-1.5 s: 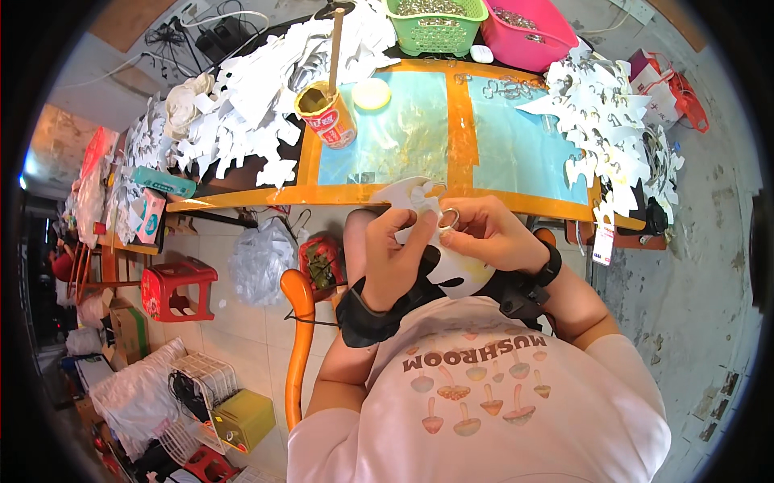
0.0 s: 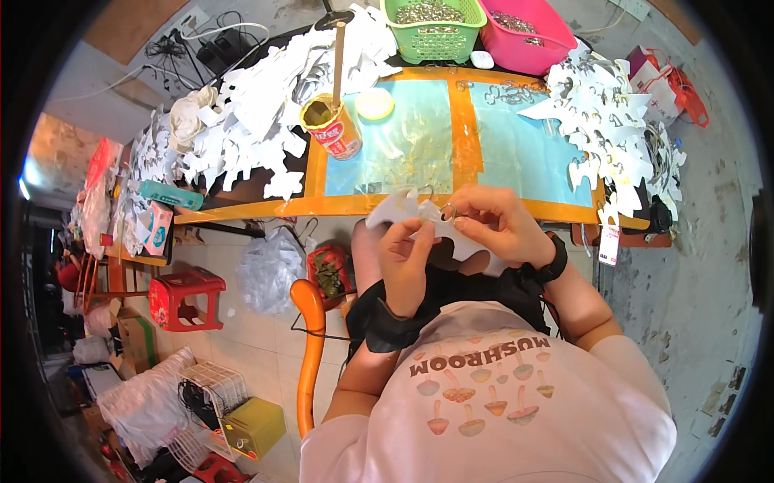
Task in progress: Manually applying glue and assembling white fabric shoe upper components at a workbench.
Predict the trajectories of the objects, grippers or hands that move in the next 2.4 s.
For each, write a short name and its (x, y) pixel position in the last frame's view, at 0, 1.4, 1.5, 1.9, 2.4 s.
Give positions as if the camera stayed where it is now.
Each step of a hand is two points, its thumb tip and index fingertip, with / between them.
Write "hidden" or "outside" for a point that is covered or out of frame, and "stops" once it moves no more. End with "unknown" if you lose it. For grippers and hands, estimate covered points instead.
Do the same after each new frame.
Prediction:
white fabric shoe upper piece: (443, 234) (427, 218) (429, 222) (437, 229) (453, 234)
small metal ring buckle: (449, 211) (436, 190) (438, 190) (451, 199) hidden
left hand: (430, 228)/(432, 222) (417, 204)/(424, 190) (415, 204)/(425, 196) (417, 203)/(428, 198) (434, 211)/(440, 213)
right hand: (458, 224)/(460, 219) (441, 200)/(448, 191) (436, 211)/(435, 201) (445, 218)/(444, 219) (464, 212)/(458, 184)

